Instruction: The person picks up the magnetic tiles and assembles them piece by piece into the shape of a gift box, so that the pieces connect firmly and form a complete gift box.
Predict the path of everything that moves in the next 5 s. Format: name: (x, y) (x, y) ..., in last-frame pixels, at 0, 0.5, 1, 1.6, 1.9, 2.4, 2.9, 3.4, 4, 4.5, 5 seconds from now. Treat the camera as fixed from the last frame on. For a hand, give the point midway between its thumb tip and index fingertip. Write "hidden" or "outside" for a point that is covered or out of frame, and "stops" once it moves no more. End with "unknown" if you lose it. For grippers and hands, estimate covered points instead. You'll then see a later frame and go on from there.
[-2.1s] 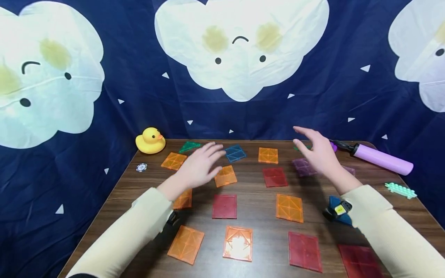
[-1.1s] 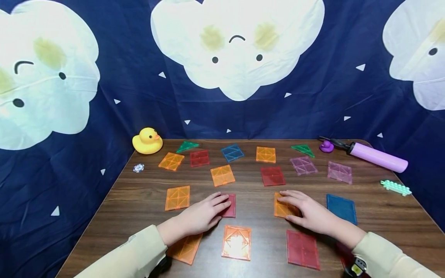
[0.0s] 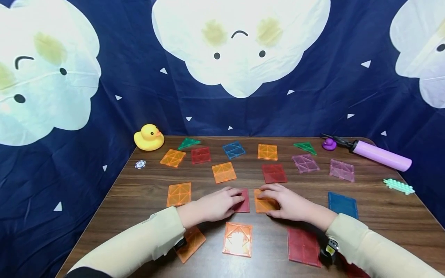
orange square magnetic tile: (224, 172) (224, 172) (227, 171) (236, 179) (238, 179) stops
red square magnetic tile: (274, 174) (274, 174) (274, 174) (274, 174) (274, 174) (274, 174) (273, 173) (270, 175) (262, 181) stops
left hand: (234, 206) (237, 206) (223, 180) (232, 189) (236, 192) stops
right hand: (257, 207) (254, 208) (254, 207) (254, 207) (254, 207) (256, 193) (268, 176) (266, 178) (260, 184) (260, 185) (271, 200)

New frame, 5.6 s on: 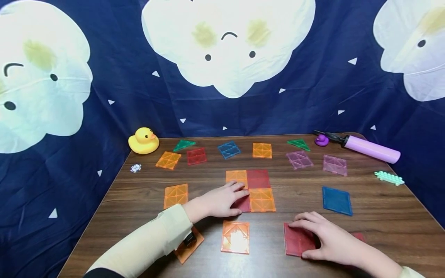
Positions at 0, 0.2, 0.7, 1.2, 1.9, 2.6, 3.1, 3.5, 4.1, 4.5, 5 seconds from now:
red square magnetic tile: (300, 240) (300, 240) (297, 220) (286, 189) (279, 178) stops
blue square magnetic tile: (337, 201) (337, 201) (337, 201) (337, 201) (337, 201) (337, 201) (333, 199) (306, 205) (284, 199) (279, 201) (279, 201)
right hand: (288, 241) (288, 244) (286, 223) (279, 191) (272, 181) (314, 197) (323, 204) (296, 211) (274, 204) (266, 200) (264, 201)

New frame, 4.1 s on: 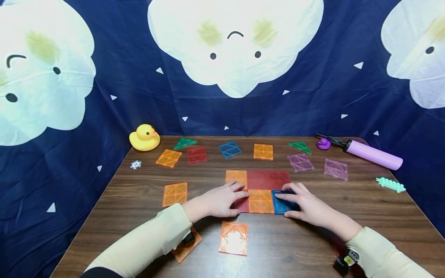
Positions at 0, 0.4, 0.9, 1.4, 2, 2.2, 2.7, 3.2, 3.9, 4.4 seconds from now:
orange square magnetic tile: (175, 195) (175, 195) (175, 195) (177, 192) (208, 182) (212, 179) stops
orange square magnetic tile: (186, 244) (186, 244) (186, 244) (186, 244) (186, 244) (186, 244) (186, 244) (187, 236) (196, 214) (207, 203)
left hand: (239, 204) (239, 202) (202, 191) (180, 208) (207, 197) (212, 195) (208, 199) (193, 245) (198, 234) (207, 221)
right hand: (274, 206) (266, 202) stops

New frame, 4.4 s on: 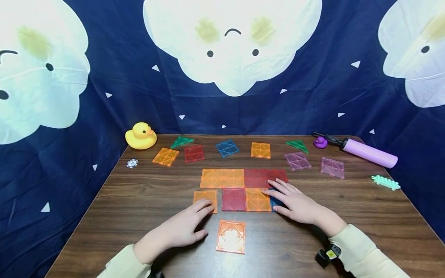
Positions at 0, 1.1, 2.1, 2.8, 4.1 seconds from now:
orange square magnetic tile: (261, 151) (261, 151) (257, 151) (251, 160) (253, 161)
left hand: (204, 220) (212, 215) (225, 201) (226, 201) (221, 156)
right hand: (263, 200) (263, 199) (251, 160) (247, 172) (248, 173)

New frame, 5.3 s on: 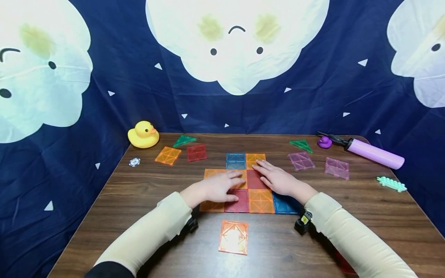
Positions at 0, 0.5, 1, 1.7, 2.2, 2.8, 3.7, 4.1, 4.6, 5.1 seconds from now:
orange square magnetic tile: (234, 237) (234, 237) (233, 237) (239, 229) (239, 229) (239, 229) (239, 229) (239, 229) (239, 229) hidden
red square magnetic tile: (346, 266) (346, 266) (346, 266) (346, 266) (335, 255) (328, 249) (265, 228) stops
left hand: (237, 189) (228, 203) (227, 202) (229, 206) (229, 205) unknown
right hand: (251, 174) (247, 201) (237, 258) (251, 249) (322, 252) (326, 270) (259, 250) (259, 247) (258, 239) (273, 200)

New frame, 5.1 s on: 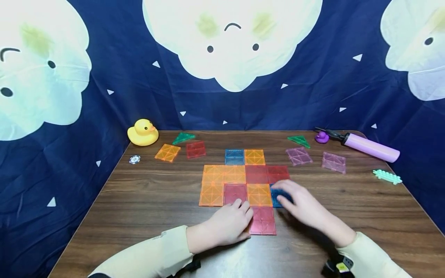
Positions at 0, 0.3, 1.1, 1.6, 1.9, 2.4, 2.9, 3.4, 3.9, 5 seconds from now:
red square magnetic tile: (278, 174) (278, 174) (278, 171) (275, 169) (274, 167) (272, 166) stops
blue square magnetic tile: (280, 198) (280, 198) (283, 192) (281, 190) (279, 189) (277, 188) stops
orange square magnetic tile: hidden hidden (246, 228) (235, 212) hidden hidden hidden hidden (236, 200) (236, 200)
red square magnetic tile: (262, 221) (262, 221) (263, 220) (263, 218) (264, 208) (263, 202) stops
left hand: (245, 226) (245, 227) (245, 226) (245, 225) (243, 213) (244, 199) (247, 195) (247, 195) (228, 178) (191, 173)
right hand: (269, 194) (284, 177) (287, 170) (280, 168) (278, 169) (272, 169) (268, 168) stops

